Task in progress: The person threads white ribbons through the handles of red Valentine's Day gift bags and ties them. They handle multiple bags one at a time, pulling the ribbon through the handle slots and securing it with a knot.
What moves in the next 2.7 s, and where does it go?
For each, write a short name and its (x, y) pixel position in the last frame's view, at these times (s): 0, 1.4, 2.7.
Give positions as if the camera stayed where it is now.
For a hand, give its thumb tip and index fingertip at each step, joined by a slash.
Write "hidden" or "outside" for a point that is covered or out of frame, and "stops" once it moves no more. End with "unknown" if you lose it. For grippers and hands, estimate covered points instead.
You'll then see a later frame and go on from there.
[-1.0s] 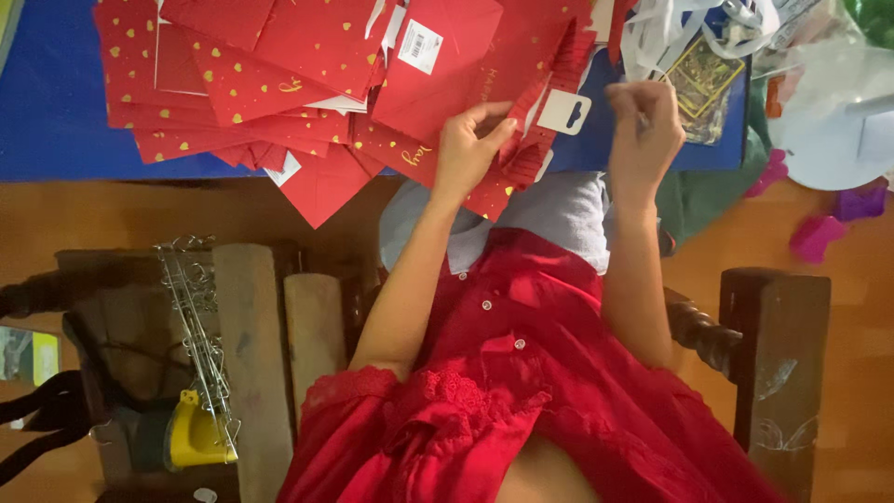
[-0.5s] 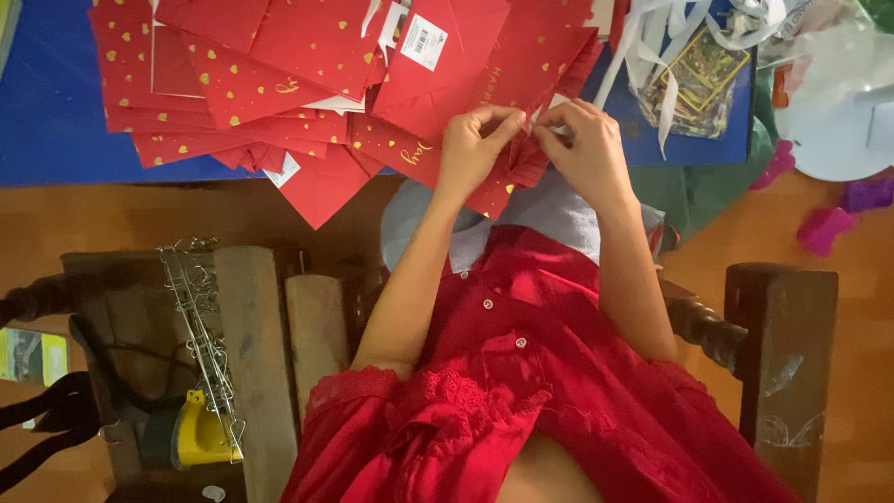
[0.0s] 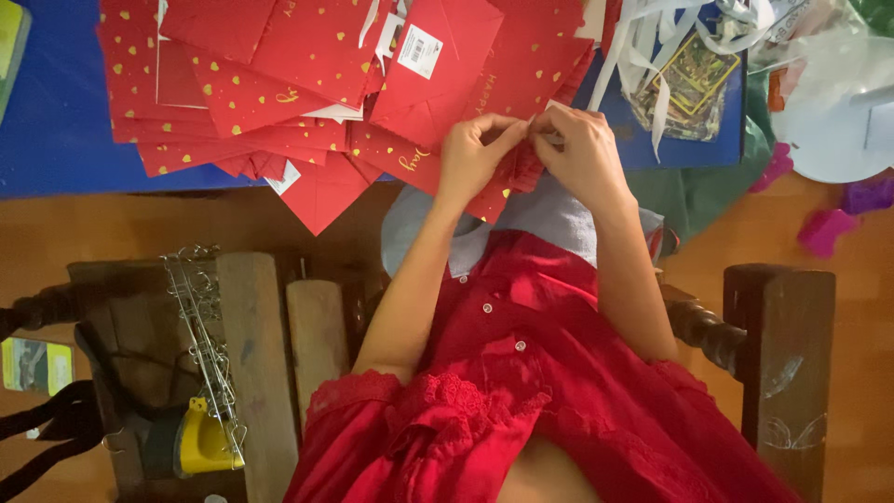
red gift bag with gold hearts: (514, 89) (522, 74) (521, 70)
white ribbon: (598, 92) (507, 122) (497, 137)
left hand: (521, 125)/(521, 127) (522, 121)/(514, 108) (522, 115)/(511, 109)

